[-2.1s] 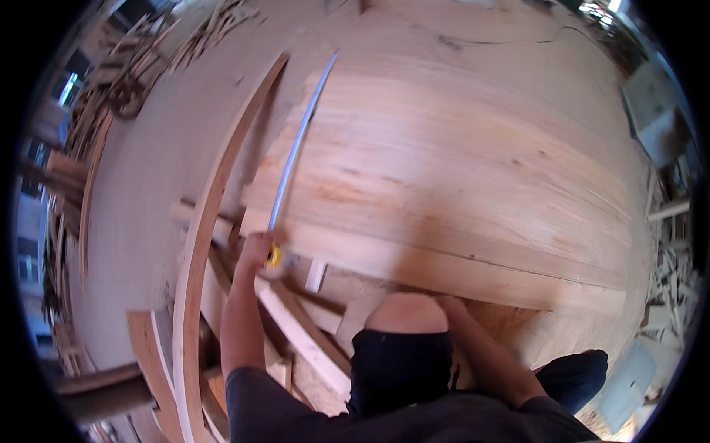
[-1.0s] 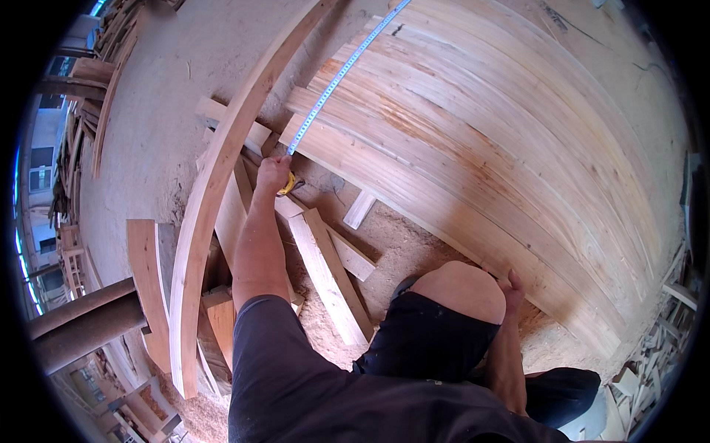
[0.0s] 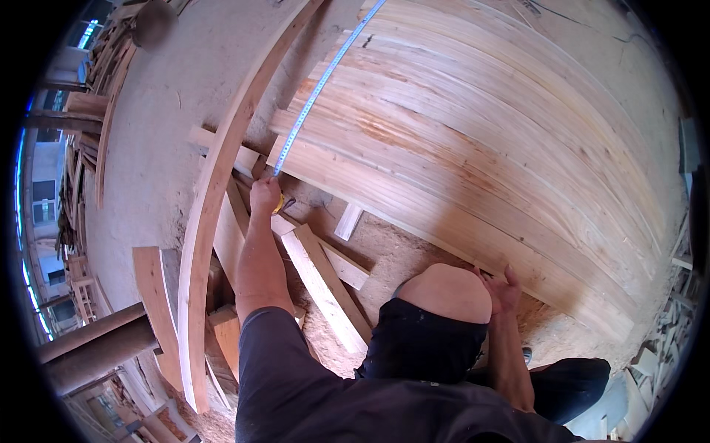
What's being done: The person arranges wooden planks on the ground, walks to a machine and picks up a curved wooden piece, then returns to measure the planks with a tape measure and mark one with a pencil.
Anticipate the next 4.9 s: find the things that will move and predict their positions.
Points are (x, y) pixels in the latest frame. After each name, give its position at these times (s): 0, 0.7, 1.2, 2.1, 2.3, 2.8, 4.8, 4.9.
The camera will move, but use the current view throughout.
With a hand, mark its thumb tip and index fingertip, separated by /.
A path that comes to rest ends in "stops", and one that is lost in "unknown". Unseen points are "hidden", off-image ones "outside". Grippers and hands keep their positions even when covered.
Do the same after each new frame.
yellow tape measure: (278, 203) (279, 203) (286, 194) (440, 234) (460, 249) (483, 248) (475, 261) (476, 262)
long narrow wooden beam: (220, 162) (220, 162) (220, 162) (220, 162) (220, 162) (205, 196) (189, 178) (191, 177)
left hand: (273, 178)/(274, 182) (274, 178)/(274, 181) (284, 171)/(287, 178) (448, 210)/(451, 220) (465, 234)/(465, 235) (238, 228)/(207, 202) (174, 244)/(151, 249) (176, 244)/(151, 249)
right hand: (511, 266)/(489, 253) (508, 265)/(491, 253) (507, 265)/(487, 256) (477, 253)/(462, 251) (463, 254)/(449, 238) (493, 233)/(484, 232) (482, 246)/(475, 246) (483, 246)/(476, 247)

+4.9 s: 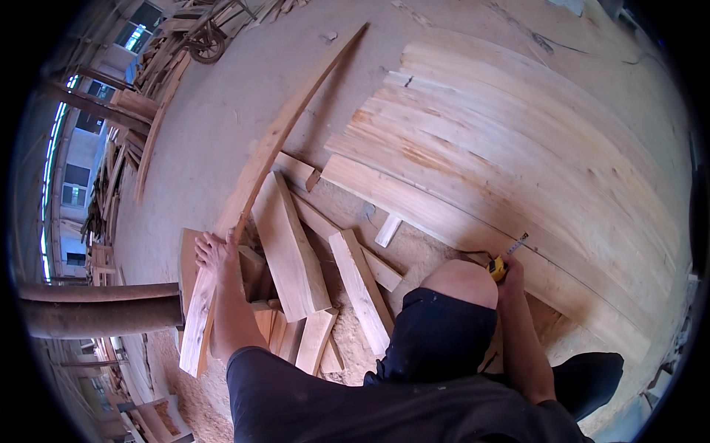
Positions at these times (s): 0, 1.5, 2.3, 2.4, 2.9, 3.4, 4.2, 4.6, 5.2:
yellow tape measure: (497, 268) (485, 285) (504, 290) (506, 292) (516, 280) (527, 270) (546, 297) (516, 312) (517, 312)
long narrow wooden beam: (255, 175) (482, 132) stops
wide pale wooden plank: (464, 233) (530, 285) (523, 271) (530, 273) (536, 268) (551, 272) (530, 262) (520, 276) (541, 299)
left hand: (230, 231)/(203, 233) (458, 169)/(451, 174) (474, 251)/(467, 263) (478, 255)/(482, 260) (497, 226)/(495, 230) (505, 224)/(502, 230) (526, 237)/(515, 241) (487, 253)/(489, 251) (508, 251)/(493, 241)
right hand: (504, 254)/(497, 255) (496, 272)/(491, 269) (513, 279)/(511, 276) (514, 282)/(512, 280) (529, 270)/(527, 274) (529, 263)/(527, 265) (559, 278)/(554, 281) (531, 301)/(525, 302) (517, 303)/(513, 312)

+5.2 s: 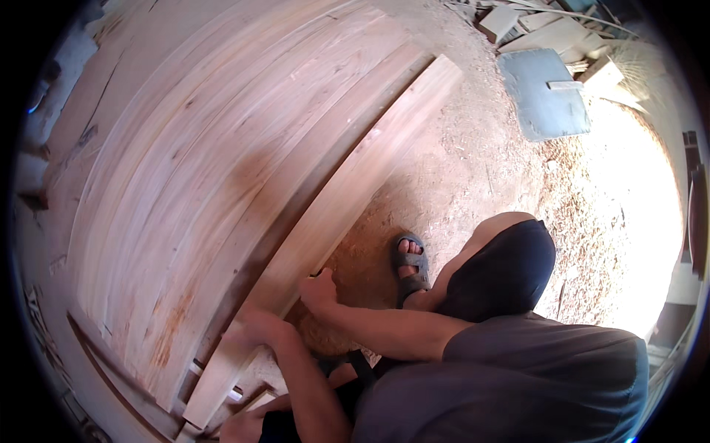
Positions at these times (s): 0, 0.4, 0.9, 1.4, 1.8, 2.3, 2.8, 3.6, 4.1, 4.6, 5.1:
yellow tape measure: (316, 276) (308, 277) (306, 291) (304, 306) (302, 319) (295, 286) (301, 280) (301, 277) (300, 272) (289, 284) (285, 283)
wide pale wooden plank: (305, 246) (317, 223) (333, 229) (318, 237) (296, 256) (308, 239) stops
narrow pale wooden plank: (261, 225) (261, 225) (261, 225) (261, 225) (261, 225) (253, 215) (270, 216) (245, 264) (250, 286) (276, 234) (279, 228)
left hand: (237, 305)/(230, 311) (286, 272)/(264, 263) (310, 292)/(290, 280) (282, 282)/(271, 277) (205, 285)/(209, 282) (208, 282)/(212, 281) (197, 280)/(197, 277) (251, 253)/(230, 249) (262, 267)/(252, 269) (261, 269)/(239, 264) (263, 268)/(242, 262)
right hand: (304, 280)/(318, 277) (299, 279)/(309, 279) (309, 286)/(306, 280) (302, 295)/(302, 293) (286, 309)/(286, 312) (283, 275)/(282, 278) (293, 278)/(294, 277) (288, 264)/(287, 266) (288, 277)/(290, 270) (280, 287)/(284, 279) (280, 288)/(280, 277)

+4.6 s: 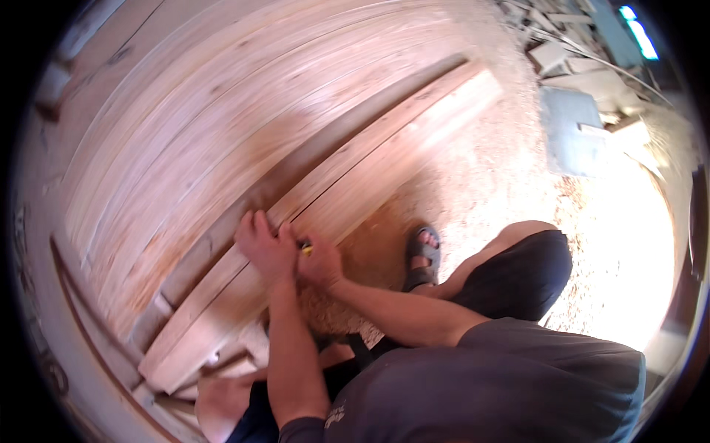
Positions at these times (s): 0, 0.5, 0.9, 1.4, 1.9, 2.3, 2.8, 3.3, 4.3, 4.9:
yellow tape measure: (306, 248) (303, 246) (313, 234) (309, 221) (308, 221) (318, 229) (325, 193) (320, 149) (303, 178) (317, 189)
narrow pale wooden plank: (302, 196) (314, 188) (303, 174) (309, 163) (284, 179) (260, 196) (237, 218) (229, 229) (264, 230) (298, 203)
left hand: (283, 226)/(262, 213) (284, 225)/(263, 214) (268, 216)/(246, 195) (257, 226)/(250, 189) (246, 223)/(244, 211) (261, 212)/(248, 191) (222, 250)/(208, 265) (213, 239)/(187, 241) (219, 226)/(222, 229) (185, 232)/(186, 235)
right hand: (297, 249)/(302, 242) (297, 250)/(299, 239) (304, 238)/(308, 232) (304, 225)/(306, 221) (301, 226)/(299, 219) (312, 215)/(314, 218) (316, 178)/(313, 177) (316, 159)/(311, 140) (304, 183)/(310, 179) (317, 195)/(308, 175)

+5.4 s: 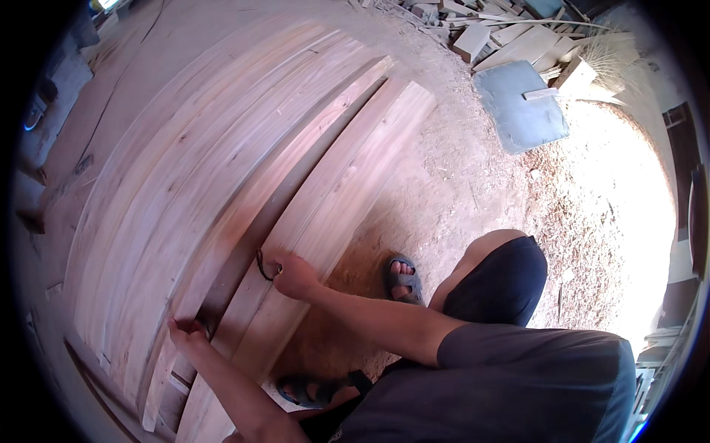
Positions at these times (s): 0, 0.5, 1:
orange-streaked wooden plank: (230, 224) (245, 225) (227, 257)
left hand: (167, 319)/(173, 316) (139, 310)/(140, 314) (203, 267)/(201, 269)

